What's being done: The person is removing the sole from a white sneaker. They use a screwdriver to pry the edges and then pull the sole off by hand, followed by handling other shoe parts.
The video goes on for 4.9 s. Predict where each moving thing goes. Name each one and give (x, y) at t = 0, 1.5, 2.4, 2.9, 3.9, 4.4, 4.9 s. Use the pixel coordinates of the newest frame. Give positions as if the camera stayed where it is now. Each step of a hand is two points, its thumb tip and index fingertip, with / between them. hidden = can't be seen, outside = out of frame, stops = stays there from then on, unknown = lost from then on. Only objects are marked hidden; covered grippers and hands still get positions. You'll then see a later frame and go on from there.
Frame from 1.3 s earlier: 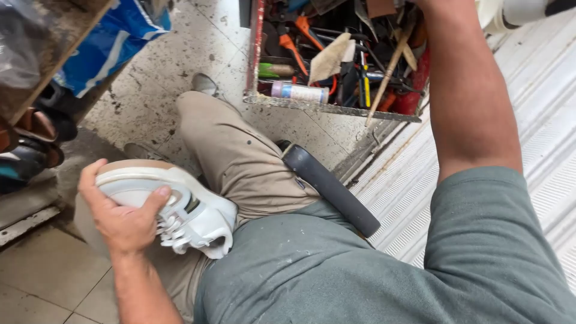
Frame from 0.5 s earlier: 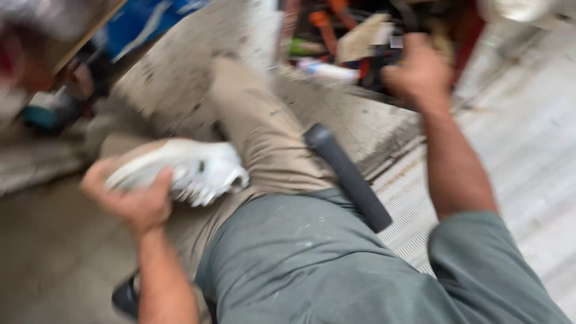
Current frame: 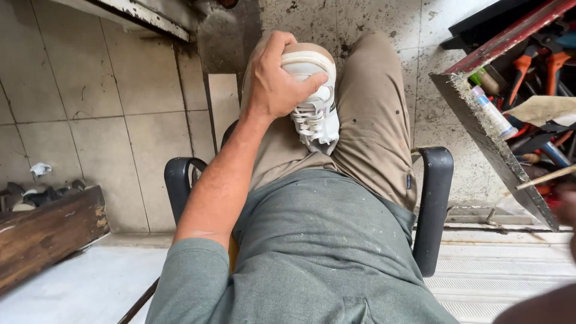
white Lacoste sneaker upper: (312, 103) (306, 93) (306, 94) (310, 97) (310, 91) stops
cream rubber sole with grid interior: (311, 61) (318, 60) (310, 47) (312, 52) (320, 42) stops
yellow and black screwdriver: hidden (330, 94) (345, 86) (358, 45) (337, 80) (339, 77) (346, 73)
left hand: (323, 77)/(293, 50) (316, 61)/(298, 35) (313, 59)/(299, 37) (322, 67)/(305, 43) (319, 51)/(309, 31) stops
right hand: (522, 187)/(533, 167) (329, 114)/(335, 96) (350, 104)/(349, 86) (352, 64)/(360, 41) (340, 96)/(339, 84) (342, 90)/(340, 77) (349, 89)/(348, 73)

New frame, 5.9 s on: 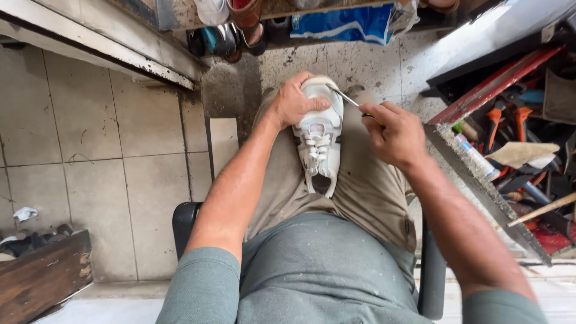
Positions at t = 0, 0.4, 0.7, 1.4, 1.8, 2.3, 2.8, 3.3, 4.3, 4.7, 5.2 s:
white Lacoste sneaker upper: (319, 136) (319, 136) (320, 134) (326, 138) (307, 149) (326, 150) (329, 151) (327, 150) (329, 146) stops
cream rubber sole with grid interior: (324, 88) (322, 89) (325, 83) (330, 89) (307, 127) (328, 129) (328, 131) (326, 130) (329, 125) stops
yellow and black screwdriver: (360, 107) (356, 103) (348, 105) (364, 104) (408, 152) (407, 185) (398, 177) (398, 173) (408, 159) (418, 140) (417, 129)
left hand: (329, 102)/(321, 84) (329, 102)/(320, 86) (333, 102)/(321, 87) (335, 124)/(312, 89) (351, 163)/(373, 133) (374, 153)/(372, 129) (372, 152)/(367, 124) (373, 149)/(363, 122) (373, 143)/(365, 116) (370, 145)/(363, 119) (370, 147)/(361, 120)
right hand: (366, 116)/(359, 110) (366, 116)/(356, 106) (359, 112)/(354, 101) (371, 115)/(364, 102) (414, 170)/(409, 157) (409, 196)/(409, 183) (400, 186)/(400, 169) (398, 182)/(400, 166) (413, 168)/(411, 152) (443, 153)/(415, 137) (439, 138)/(415, 127)

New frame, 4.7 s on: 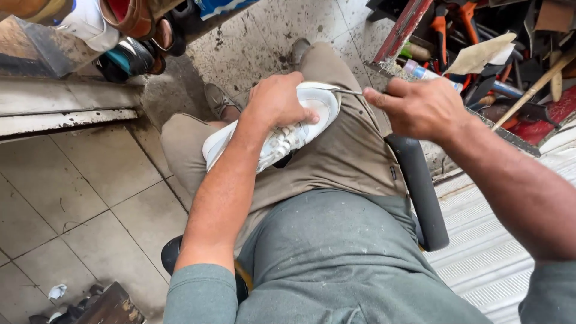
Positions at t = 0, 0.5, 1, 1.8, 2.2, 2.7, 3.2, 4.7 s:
white Lacoste sneaker upper: (276, 135) (276, 134) (278, 138) (257, 140) (255, 144) (255, 146) (255, 148) (280, 174)
cream rubber sole with grid interior: (268, 114) (268, 113) (270, 119) (244, 122) (245, 125) (241, 126) (241, 128) (269, 137)
yellow and black screwdriver: (362, 94) (358, 82) (393, 133) (321, 130) (328, 129) (318, 132) (314, 135) (330, 278)
left hand: (317, 117)/(303, 90) (316, 120)/(299, 93) (327, 130)/(299, 104) (310, 128)/(268, 109) (311, 133)/(268, 107) (310, 134)/(268, 107) (313, 139)/(269, 109) (278, 144)/(266, 121)
right hand: (392, 99)/(358, 92) (383, 83)/(354, 82) (413, 148)/(401, 127) (338, 131)/(332, 114) (342, 125)/(332, 111) (334, 126)/(324, 114) (328, 129)/(318, 118) (287, 133)/(276, 111)

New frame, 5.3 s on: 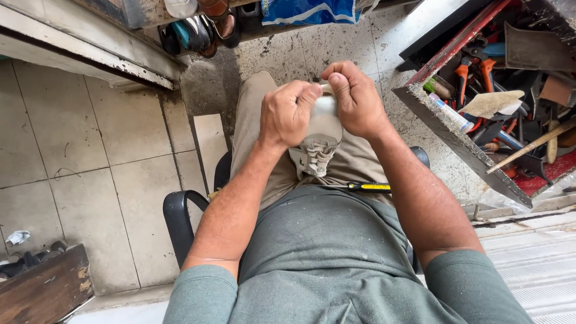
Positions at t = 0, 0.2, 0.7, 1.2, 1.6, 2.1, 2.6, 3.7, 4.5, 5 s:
white Lacoste sneaker upper: (320, 135) (316, 139) (312, 135) (306, 148) (311, 150) (311, 149) (319, 162) (334, 184) (324, 91) (299, 110)
cream rubber sole with grid interior: (322, 92) (319, 93) (308, 94) (327, 97) (327, 100) (334, 95) (331, 118) (313, 104) (286, 64) (267, 125)
left hand: (316, 86)/(314, 97) (313, 76)/(307, 102) (323, 67)/(305, 92) (327, 59)/(313, 85) (334, 56)/(322, 76) (346, 64)/(325, 80) (352, 72)/(330, 84) (299, 92)/(295, 112) (203, 82)/(242, 59) (274, 90)/(250, 56)
right hand: (335, 72)/(323, 74) (331, 72)/(321, 78) (305, 120)/(315, 86) (321, 133)/(309, 130) (329, 143)/(319, 132) (327, 130)/(313, 123) (320, 170)/(310, 168) (347, 216)/(339, 211) (387, 83)/(399, 66) (347, 129)/(362, 85)

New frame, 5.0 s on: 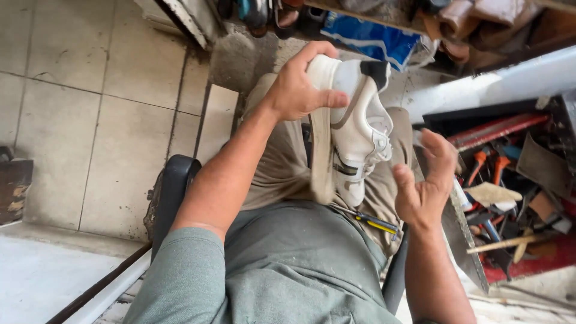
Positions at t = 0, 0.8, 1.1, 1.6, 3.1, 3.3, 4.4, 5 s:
white Lacoste sneaker upper: (358, 131) (364, 159) (339, 163) (288, 155) (331, 154) (325, 141) (383, 126) (307, 132)
cream rubber sole with grid interior: (321, 131) (342, 140) (322, 138) (263, 107) (279, 97) (289, 82) (51, 183) (72, 203)
left hand: (347, 103)/(336, 61) (353, 151)/(384, 88) (324, 162)/(359, 99) (317, 121)/(309, 91) (299, 70)/(299, 48) (290, 87)/(296, 35) (40, 223)/(63, 210) (279, 158)/(276, 116)
right hand: (401, 168)/(426, 135) (359, 124)/(375, 131) (350, 128)/(362, 135) (303, 122)/(310, 127) (328, 151)/(330, 146) (329, 168)/(350, 164) (361, 175)/(375, 159) (311, 156)/(306, 165)

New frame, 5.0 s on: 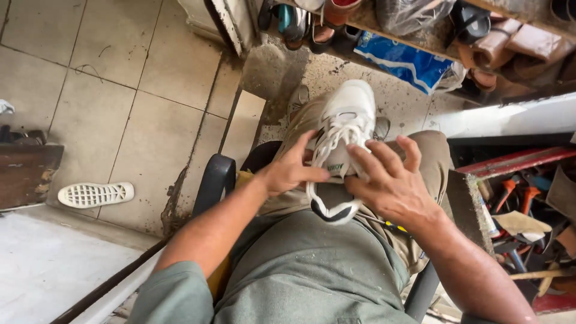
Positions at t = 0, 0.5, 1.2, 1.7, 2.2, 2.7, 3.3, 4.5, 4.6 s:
white Lacoste sneaker upper: (342, 148) (265, 20) outside outside outside hidden hidden hidden hidden
white sneaker with blue stripes: (309, 5) (309, 5) outside (282, 65) (387, 162) (376, 214) (378, 211) (398, 191) (393, 191)
left hand: (322, 172)/(317, 131) (269, 27)/(252, 6) (302, 1)/outside (255, 121)/(244, 105) (339, 216)/(322, 187) (406, 200)/(409, 178) (415, 177)/(392, 179) (432, 236)/(406, 168) (431, 226)/(401, 171)
right hand: (356, 173)/(352, 181) (390, 200)/(398, 184) (382, 223)/(391, 222) (390, 211)/(390, 189) (437, 154)/(451, 126) (407, 203)/(406, 179) (420, 196)/(405, 177) (422, 153)/(412, 169) (413, 153)/(406, 171)

